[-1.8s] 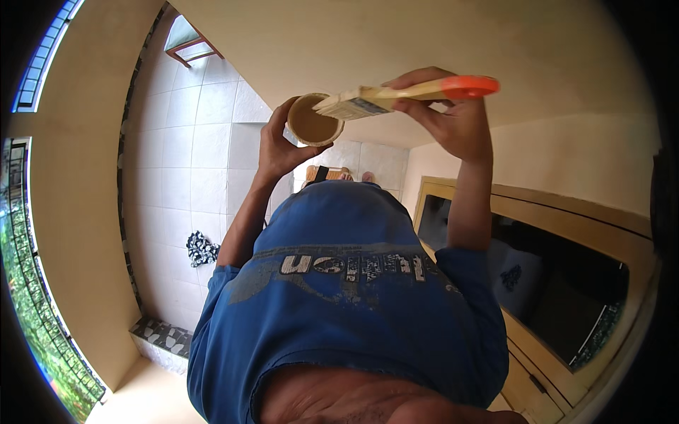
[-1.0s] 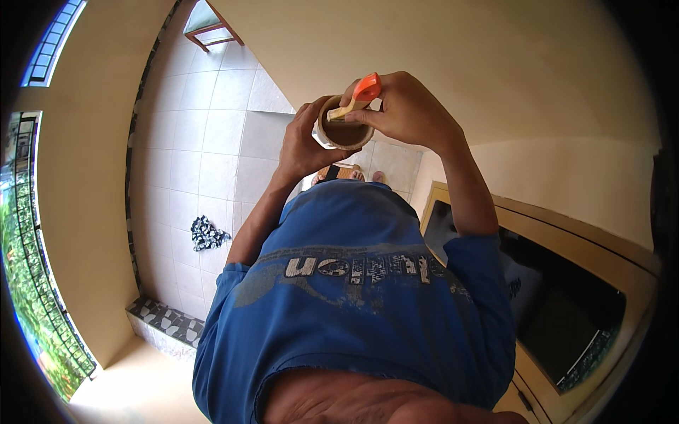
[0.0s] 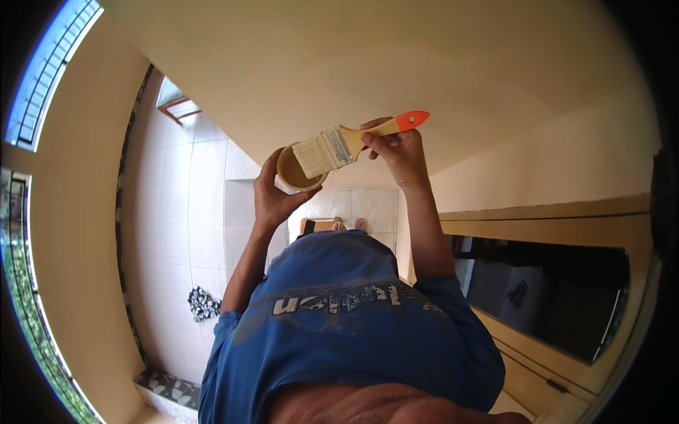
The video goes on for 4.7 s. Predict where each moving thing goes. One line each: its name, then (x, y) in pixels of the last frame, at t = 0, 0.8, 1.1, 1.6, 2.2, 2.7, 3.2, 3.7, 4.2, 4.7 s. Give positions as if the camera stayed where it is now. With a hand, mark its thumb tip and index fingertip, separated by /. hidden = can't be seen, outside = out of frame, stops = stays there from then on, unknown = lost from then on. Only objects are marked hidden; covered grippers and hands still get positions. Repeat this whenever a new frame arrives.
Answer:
small plastic paint cup: (298, 172) (316, 140) (373, 92) (398, 92) (393, 92) (395, 88) (382, 95) (347, 129) (329, 158) (306, 171)
wooden paintbrush with orange tip: (359, 139) (408, 128) (474, 97) (483, 108) (480, 120) (487, 108) (508, 88) (529, 32) (516, 46) (504, 58)
left hand: (319, 187)/(287, 147) (327, 168)/(311, 114) (386, 123)/(368, 66) (408, 121)/(395, 67) (405, 123)/(396, 68) (410, 118)/(388, 67) (396, 122)/(373, 73) (360, 156)/(341, 106) (337, 187)/(323, 132) (318, 198)/(299, 148)
right hand: (363, 136)/(364, 128) (430, 128)/(429, 119) (498, 106)/(490, 95) (499, 115)/(498, 104) (488, 125)/(492, 114) (500, 116)/(500, 105) (518, 94)/(519, 83) (528, 35)/(531, 27) unknown

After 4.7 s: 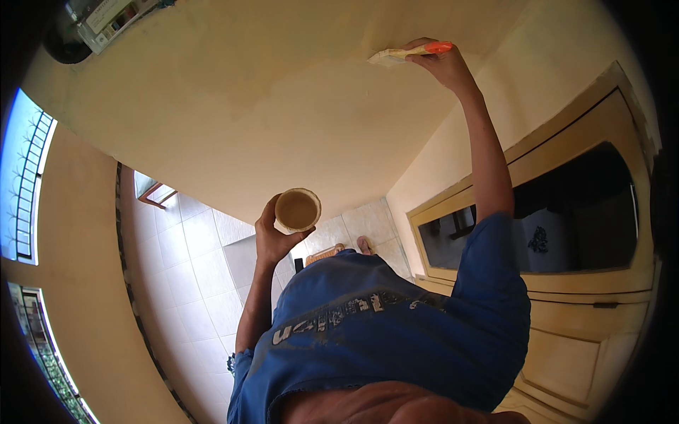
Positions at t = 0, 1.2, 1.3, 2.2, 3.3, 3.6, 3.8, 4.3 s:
small plastic paint cup: (297, 210) (288, 236) (288, 235) (283, 237) stops
wooden paintbrush with orange tip: (408, 52) (405, 54) (409, 43) hidden hidden hidden outside (430, 19)
left hand: (314, 226)/(285, 194) (305, 250)/(277, 220) (305, 250)/(277, 220) (301, 252)/(272, 223) (295, 253)/(269, 225) (294, 254)/(268, 225) (292, 256)/(266, 227) (297, 256)/(272, 226)

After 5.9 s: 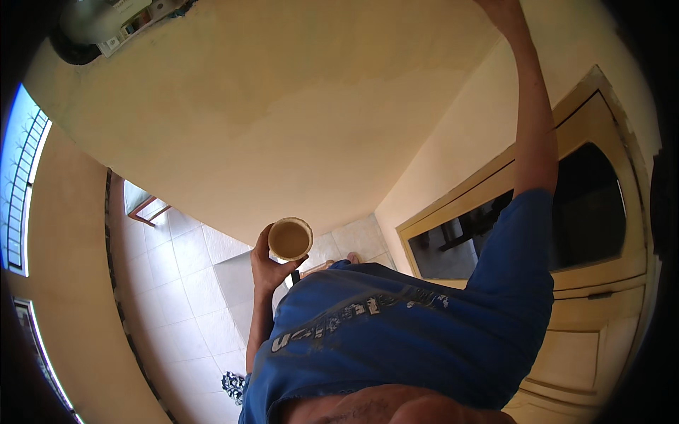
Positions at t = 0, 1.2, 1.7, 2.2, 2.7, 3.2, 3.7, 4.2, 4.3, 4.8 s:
wooden paintbrush with orange tip: hidden (392, 107) (385, 106) (381, 88) (373, 76) (364, 64) outside outside outside (376, 72)
right hand: outside (392, 110)/(390, 99) (386, 110)/(385, 100) (376, 91)/(376, 78) (369, 1)/outside (365, 69)/(365, 60) outside outside outside (379, 77)/(370, 64)

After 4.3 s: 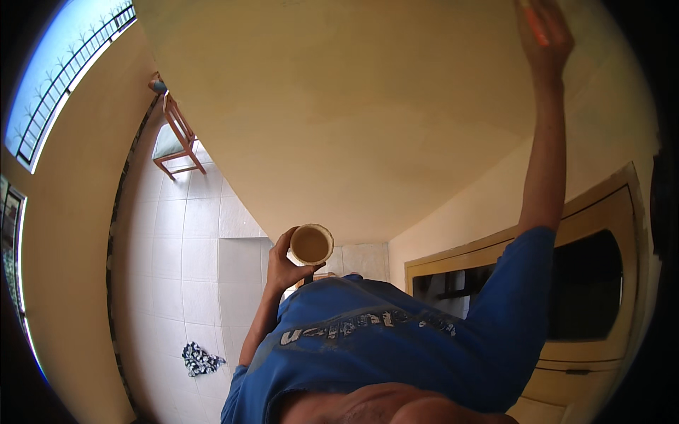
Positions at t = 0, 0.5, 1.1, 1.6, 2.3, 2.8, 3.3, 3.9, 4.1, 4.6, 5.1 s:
small plastic paint cup: (311, 245) (309, 245) (311, 243) (312, 243) (311, 244) (317, 240) (313, 243) (315, 243) (313, 244) (324, 239) (333, 238)
wooden paintbrush with orange tip: (533, 17) (454, 113) (492, 33) (508, 20) (533, 2) hidden hidden (445, 158) (395, 198) (389, 213) (349, 224)
left hand: (323, 263)/(301, 228) (321, 263)/(301, 229) (322, 262)/(303, 226) (323, 262)/(304, 226) (322, 262)/(303, 228) (327, 260)/(310, 223) (323, 263)/(302, 226) (324, 262)/(305, 225) (324, 263)/(305, 227) (332, 259)/(317, 216) (341, 258)/(328, 219)
right hand: (520, 0)/outside (455, 119)/(451, 104) (491, 36)/(490, 27) unknown

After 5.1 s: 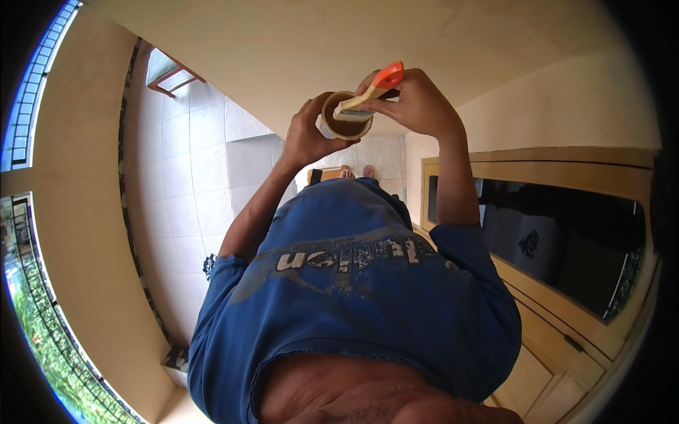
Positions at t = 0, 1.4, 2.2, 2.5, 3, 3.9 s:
small plastic paint cup: (346, 118) (343, 116) (337, 110) stops
wooden paintbrush with orange tip: (366, 96) (403, 90) (410, 96) stops
left hand: (357, 140)/(340, 95) (355, 138)/(331, 94) (353, 133)/(325, 89) (351, 128)/(325, 86) (349, 129)/(324, 87) (352, 130)/(330, 89)
right hand: (361, 106)/(361, 94) (410, 92)/(412, 81) (419, 96)/(422, 87) (416, 105)/(419, 95) (415, 97)/(419, 88) (412, 104)/(416, 96)

